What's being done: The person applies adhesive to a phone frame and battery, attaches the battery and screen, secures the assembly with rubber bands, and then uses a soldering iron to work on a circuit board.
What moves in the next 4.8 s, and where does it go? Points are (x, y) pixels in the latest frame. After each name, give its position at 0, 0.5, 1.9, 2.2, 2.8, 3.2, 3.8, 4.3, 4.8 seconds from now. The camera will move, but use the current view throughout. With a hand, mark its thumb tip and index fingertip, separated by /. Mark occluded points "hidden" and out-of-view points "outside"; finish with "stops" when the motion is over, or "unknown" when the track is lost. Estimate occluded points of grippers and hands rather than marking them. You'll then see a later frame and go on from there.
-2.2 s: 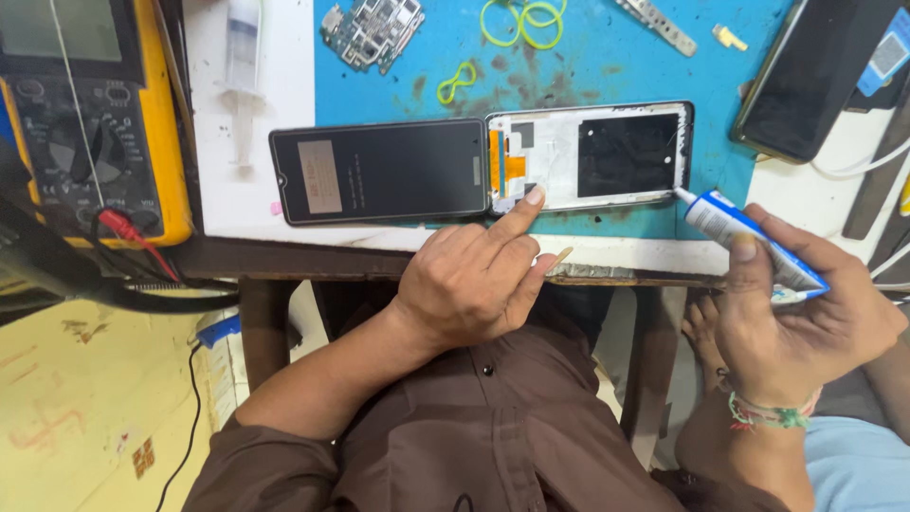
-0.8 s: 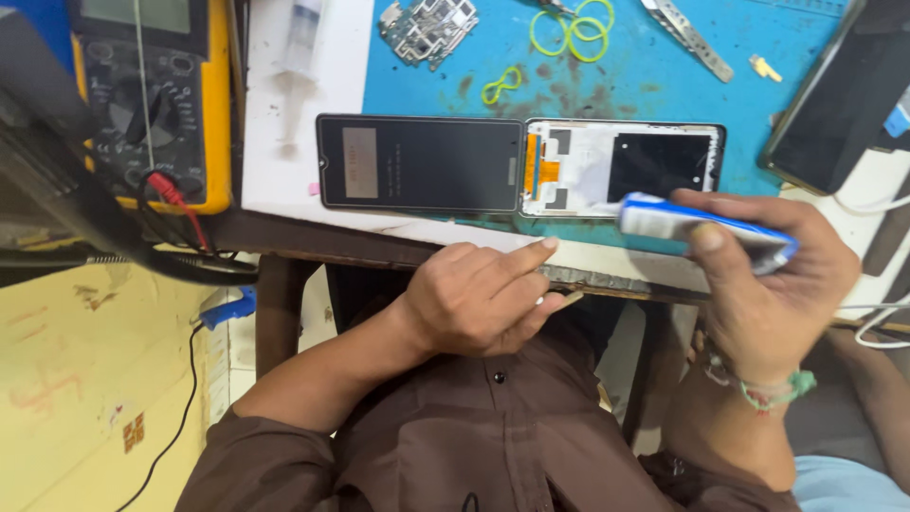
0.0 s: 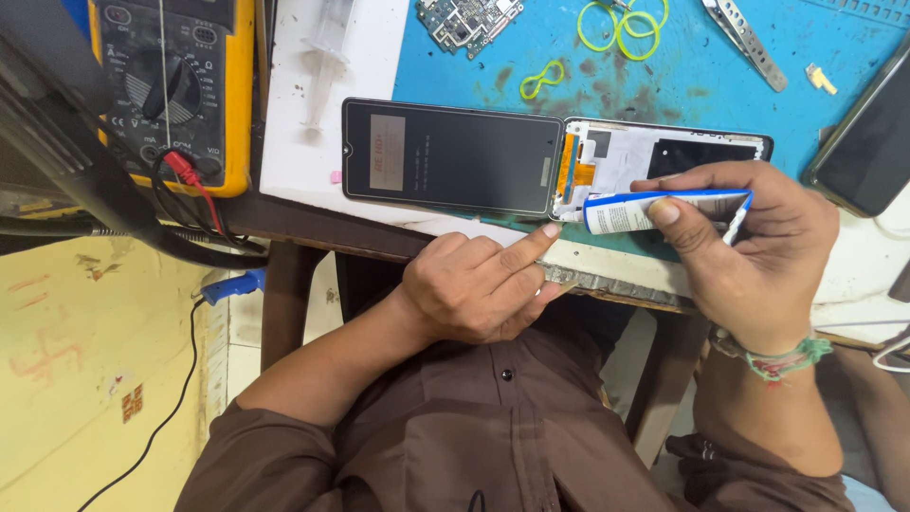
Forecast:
blue and white glue tube: (664, 213) (689, 210) (797, 219) (816, 220) (854, 227) (895, 209) (876, 228) (868, 238) (877, 303)
phone screen panel: (451, 158) (451, 158) (451, 158) (451, 158) (451, 158) (451, 158) (446, 148) (512, 206) (677, 160)
small white glue cap: hidden hidden (533, 286) (532, 283) (544, 284) (571, 205) (623, 58) stops
clear plastic syringe: (324, 54) (324, 54) (324, 54) (324, 54) (324, 54) (324, 54) (310, 19) (296, 28) (283, 36)
left hand: (554, 279)/(522, 268) (553, 280)/(517, 272) (551, 271)/(522, 261) (550, 268)/(525, 259) (573, 269)/(556, 254) (625, 64)/outside (401, 205)/(380, 89) (523, 283)/(474, 109) (769, 213)/(870, 26)
right hand: (660, 199)/(674, 186) (674, 197)/(689, 183) (780, 206)/(808, 187) (793, 209)/(798, 203) (839, 210)/(850, 200) outside outside/(897, 230) outside/(887, 240) outside/(891, 296)

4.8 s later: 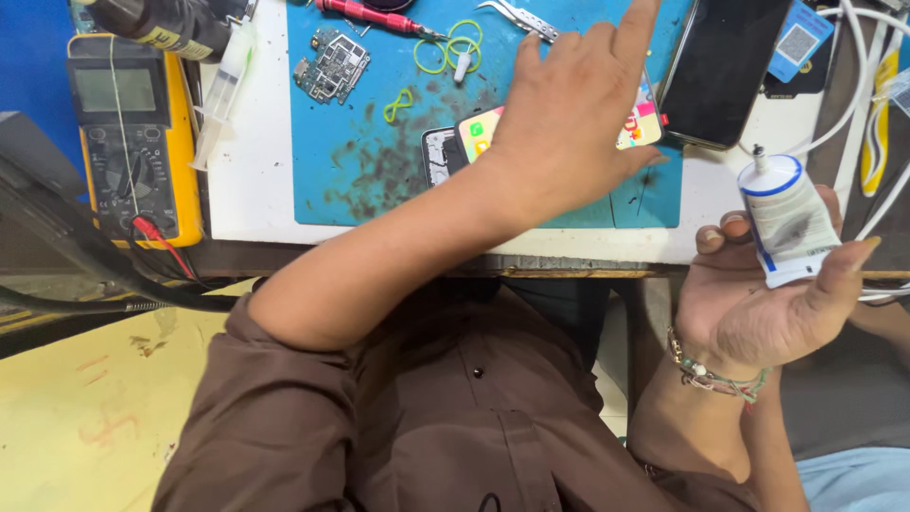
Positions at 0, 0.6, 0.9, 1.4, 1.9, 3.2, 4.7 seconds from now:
blue and white glue tube: (786, 218) (582, 180) (529, 161) (514, 154) (510, 166) (528, 194) (295, 118)
phone screen panel: (557, 131) (574, 129) (574, 129) (574, 129) (574, 129) (574, 129) (546, 159)
left hand: (655, 158)/outside (485, 238)/(444, 188) (468, 228)/(420, 158) (463, 218)/(427, 158) (462, 217)/(429, 160) (461, 219)/(424, 144) (455, 230)/(433, 189)
right hand: (864, 257)/(802, 209) (556, 168)/(588, 157) (498, 147)/(524, 127) (489, 144)/(513, 129) (486, 155)/(512, 150) (497, 185)/(522, 173) (516, 210)/(476, 152)

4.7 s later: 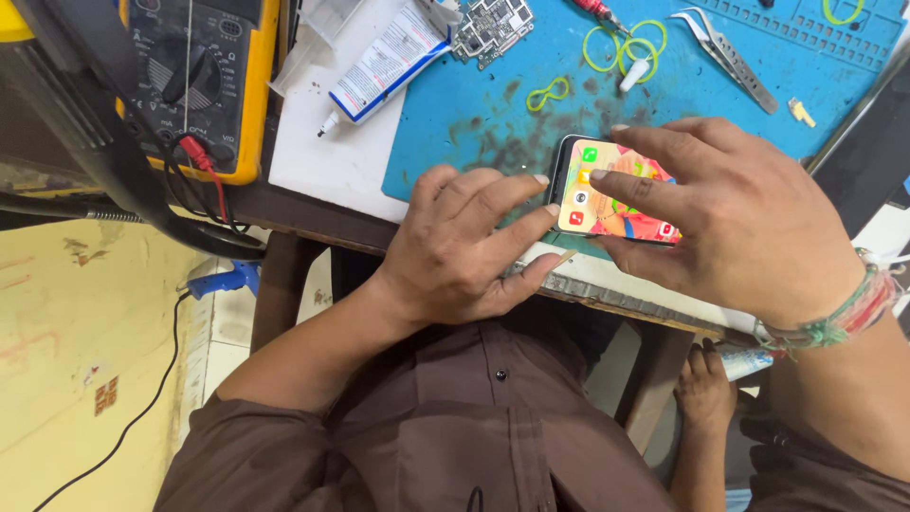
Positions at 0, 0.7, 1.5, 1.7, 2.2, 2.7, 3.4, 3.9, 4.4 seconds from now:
phone screen panel: (647, 196) (639, 193) (647, 211) (638, 237) (551, 261) (492, 233) (526, 245) (559, 292) (517, 287)
phone frame with battery: (644, 198) (637, 194) (644, 212) (636, 237) (551, 260) (492, 231) (526, 243) (563, 292) (516, 286)
yellow-green rubber band: (547, 94) (547, 94) (547, 94) (547, 94) (547, 94) (549, 102) (639, 167) (726, 229) (571, 274)
left hand: (554, 256)/(550, 208) (560, 259)/(555, 193) (567, 255)/(544, 148) (589, 257)/(609, 224) (545, 284)/(561, 240) (479, 223)/(498, 200) (513, 227)/(540, 206) (556, 277)/(582, 271) (565, 307)/(564, 287)
right hand: (622, 250)/(603, 178) (613, 247)/(592, 179) (607, 264)/(605, 195) (574, 289)/(616, 227) (609, 288)/(607, 258) (566, 132)/(558, 121) (629, 192)/(630, 200) (779, 307)/(836, 204) (597, 354)/(591, 292)

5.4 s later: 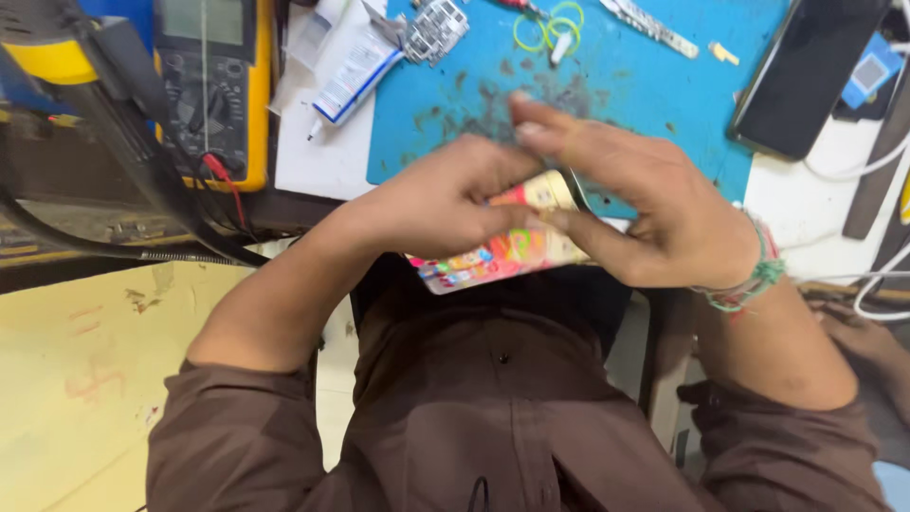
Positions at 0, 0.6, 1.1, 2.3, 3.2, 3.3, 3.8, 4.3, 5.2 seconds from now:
phone screen panel: (498, 239) (585, 163) (507, 213) (470, 190) (467, 155) (467, 155) (467, 155) (467, 155) (516, 138)
phone frame with battery: (498, 239) (585, 163) (507, 213) (470, 190) (467, 155) (467, 155) (467, 155) (467, 155) (516, 138)
yellow-green rubber band: (566, 164) (668, 124) (593, 182) (551, 183) (529, 159) (529, 159) (529, 159) (529, 159) (605, 126)
yellow-green rubber band: (562, 34) (562, 34) (562, 34) (562, 34) (537, 106) (569, 111) (541, 203) (637, 195) (632, 189)
left hand: (538, 231)/(541, 213) (566, 149)/(575, 124) (543, 211)/(575, 180) (533, 190)/(521, 154) (523, 133)/(519, 104) (511, 130)/(511, 121) (515, 213)/(515, 199) (513, 223)/(483, 108) (523, 201)/(521, 81)
right hand: (579, 215)/(546, 143) (710, 141)/(738, 71) (567, 209)/(573, 158) (603, 61)/(618, 52) (558, 102)/(562, 72) (580, 110)/(560, 81) (569, 200)/(569, 174) (593, 243)/(644, 125) (555, 237)/(542, 192)

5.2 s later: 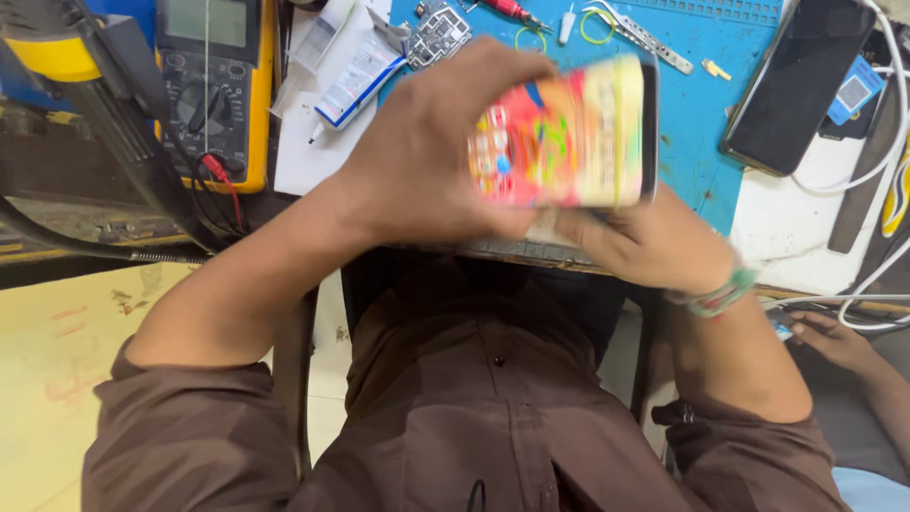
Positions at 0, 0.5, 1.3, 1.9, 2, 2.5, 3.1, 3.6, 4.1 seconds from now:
phone screen panel: (526, 139) (537, 144) (537, 204) (526, 223) (520, 194) (493, 148) (507, 159) (507, 159) (528, 175)
phone frame with battery: (526, 139) (537, 144) (537, 204) (526, 223) (520, 194) (493, 148) (507, 159) (507, 159) (528, 170)
yellow-green rubber band: (620, 131) (612, 156) (582, 215) (588, 236) (588, 192) (419, 122) (435, 162) hidden hidden
yellow-green rubber band: (642, 196) (641, 192) (580, 149) (540, 226) (541, 191) (457, 135) (475, 161) hidden hidden
yellow-green rubber band: (597, 27) (597, 27) (597, 27) (597, 27) (597, 27) (569, 148) (541, 266) (675, 200) (623, 187)
left hand: (530, 203)/(534, 82) (529, 193)/(567, 74) (516, 225)/(576, 137) (504, 257)/(555, 165) (511, 237)/(532, 138) (481, 186)/(482, 158) (521, 284)/(528, 271) (558, 217)/(536, 108) (555, 214)/(571, 127)
right hand: (561, 241)/(549, 195) (593, 245)/(643, 102) (605, 147)/(596, 149) (620, 177)/(582, 178) (650, 121)/(607, 130) (600, 59)/(597, 49) (567, 266)/(555, 257) (614, 234)/(693, 144) (593, 191)/(608, 170)

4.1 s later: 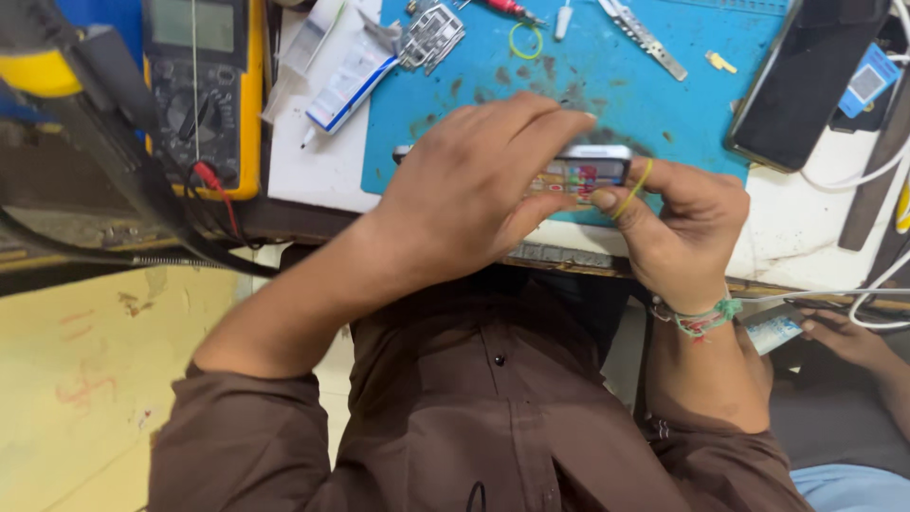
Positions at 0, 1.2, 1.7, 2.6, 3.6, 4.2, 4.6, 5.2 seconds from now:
phone screen panel: (533, 174) (545, 194) (470, 199) (495, 194) (489, 185) (484, 188) (486, 189) (473, 121)
phone frame with battery: (533, 168) (545, 194) (470, 199) (495, 194) (489, 185) (484, 188) (486, 189) (473, 121)
yellow-green rubber band: hidden hidden hidden (408, 179) (404, 171) (407, 174) (403, 177) (429, 212)
yellow-green rubber band: (634, 188) (699, 230) (701, 151) hidden (635, 176) (597, 198) (602, 200) (662, 112)
small circuit board: (429, 36) (429, 36) (429, 36) (443, 40) (427, 66) stops
left hand: (562, 213)/(580, 123) (587, 215)/(623, 186) (511, 226)/(528, 218) (535, 214)/(539, 207) (544, 206)/(528, 201) (548, 207)/(527, 203) (545, 207)/(537, 202) (490, 78)/(513, 70)
right hand: (602, 189)/(617, 166) (621, 248)/(692, 156) (637, 160)/(654, 86) (486, 2)/(489, 2) (602, 166)/(617, 136) (569, 200)/(577, 180) (552, 229)/(582, 176) (799, 228)/(738, 233)

